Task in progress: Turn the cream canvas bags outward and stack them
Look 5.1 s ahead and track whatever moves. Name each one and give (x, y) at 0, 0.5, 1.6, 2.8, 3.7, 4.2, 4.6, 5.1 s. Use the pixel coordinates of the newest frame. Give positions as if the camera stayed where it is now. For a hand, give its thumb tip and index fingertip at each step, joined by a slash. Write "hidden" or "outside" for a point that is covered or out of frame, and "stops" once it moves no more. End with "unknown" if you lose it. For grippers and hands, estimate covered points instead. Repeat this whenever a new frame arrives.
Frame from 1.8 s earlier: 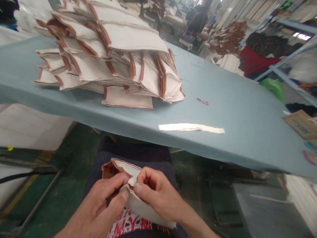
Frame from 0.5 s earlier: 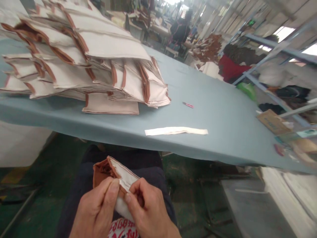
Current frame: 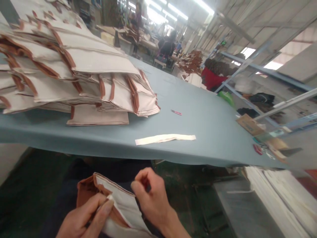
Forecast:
cream canvas bag with brown lining: hidden hidden (140, 176) (136, 177) (128, 187) (124, 185) (127, 181) (131, 184)
white fabric strip: (166, 138) (166, 138) (170, 136) (166, 139) (166, 139) (162, 136) (174, 140) (194, 147)
right hand: (130, 183)/(134, 185) (138, 145)/(140, 142) (146, 138)/(143, 143) (140, 139)/(138, 143) (143, 137)/(142, 141) (188, 125)/(184, 127) unknown

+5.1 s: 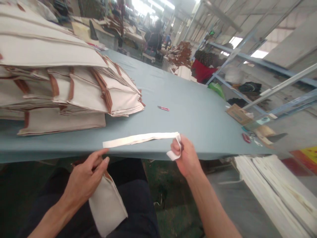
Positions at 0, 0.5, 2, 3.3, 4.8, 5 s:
cream canvas bag with brown lining: (105, 198) (85, 224) outside outside outside outside
white fabric strip: (177, 147) (60, 209) (82, 201) (72, 230) outside outside
left hand: (108, 159)/(107, 151) (100, 180)/(102, 159) (58, 199)/(68, 221) (46, 222)/outside outside outside
right hand: (177, 131)/(180, 145) (71, 141)/(101, 166) (78, 185)/(75, 198) (59, 230)/outside outside outside

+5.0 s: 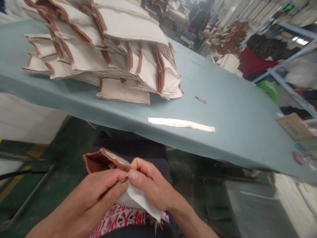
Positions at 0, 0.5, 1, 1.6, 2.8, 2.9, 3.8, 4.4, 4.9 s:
cream canvas bag with brown lining: (120, 182) (124, 177) (123, 191) (125, 185) (122, 194) (126, 194) (135, 195) (136, 192) (126, 188)
white fabric strip: (145, 202) (143, 191) (146, 222) (139, 214) (140, 224) (143, 223) (143, 227) (147, 216) (136, 211)
left hand: (129, 182)/(126, 200) (130, 168)/(126, 184) (127, 173)/(115, 194) (116, 178)/(131, 179) unknown
right hand: (127, 174)/(134, 182) (128, 162)/(138, 173) (110, 214)/(124, 167) (112, 200)/(143, 181) (124, 192)/(141, 195) (124, 197)/(141, 197) (132, 191)/(143, 192) (138, 167)/(143, 170) (145, 155)/(143, 156)

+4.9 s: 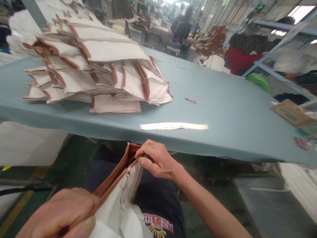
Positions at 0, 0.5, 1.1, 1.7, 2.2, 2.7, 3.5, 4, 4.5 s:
cream canvas bag with brown lining: (119, 195) (135, 190) (133, 197) (128, 193) (124, 196) (117, 205) (120, 205) (123, 204) (116, 208)
white fabric strip: (123, 213) (111, 208) (96, 211) hidden hidden hidden hidden hidden (63, 217)
right hand: (135, 161)/(135, 162) (162, 166)/(171, 178) (150, 160)/(157, 165) (137, 165)/(142, 168) (138, 164)/(140, 170) (131, 180)/(139, 178) (130, 180)/(136, 180) (123, 179)/(134, 175) (134, 183)/(133, 189)

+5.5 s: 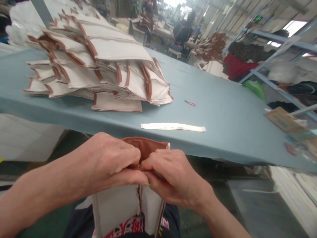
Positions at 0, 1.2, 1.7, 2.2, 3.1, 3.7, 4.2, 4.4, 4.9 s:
cream canvas bag with brown lining: (130, 197) (137, 179) (130, 182) (129, 187) (135, 188) (138, 187) (139, 189) (139, 191) (135, 190)
right hand: (139, 172)/(144, 180) (153, 148)/(157, 158) (142, 161)/(153, 159) (127, 172)/(142, 172) (135, 164)/(147, 159) (141, 156)/(147, 160) (140, 158)/(145, 161) (141, 164)/(145, 164) (129, 166)/(143, 166)

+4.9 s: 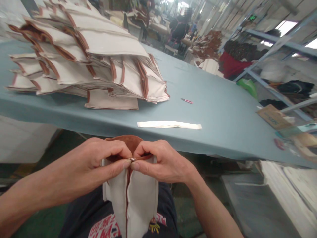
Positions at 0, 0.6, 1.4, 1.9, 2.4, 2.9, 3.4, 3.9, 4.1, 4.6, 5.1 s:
cream canvas bag with brown lining: (132, 190) (131, 193) (130, 192) (139, 200) (137, 200) (132, 193) (132, 190) (131, 194) (130, 194) (134, 190) (133, 189)
left hand: (128, 160)/(127, 172) (121, 162)/(119, 177) (110, 176)/(128, 175) (116, 179)/(132, 176) (121, 160)/(113, 184) (127, 166)/(113, 184) (126, 169)/(118, 185) unknown
right hand: (126, 167)/(140, 166) (135, 164)/(139, 165) (120, 173)/(136, 174) (121, 185)/(141, 177) (139, 172)/(140, 182) (134, 168)/(134, 176) (133, 170)/(138, 176) (138, 172)/(140, 178) (135, 173)/(138, 180) (134, 170)/(139, 174) (138, 165)/(140, 173)

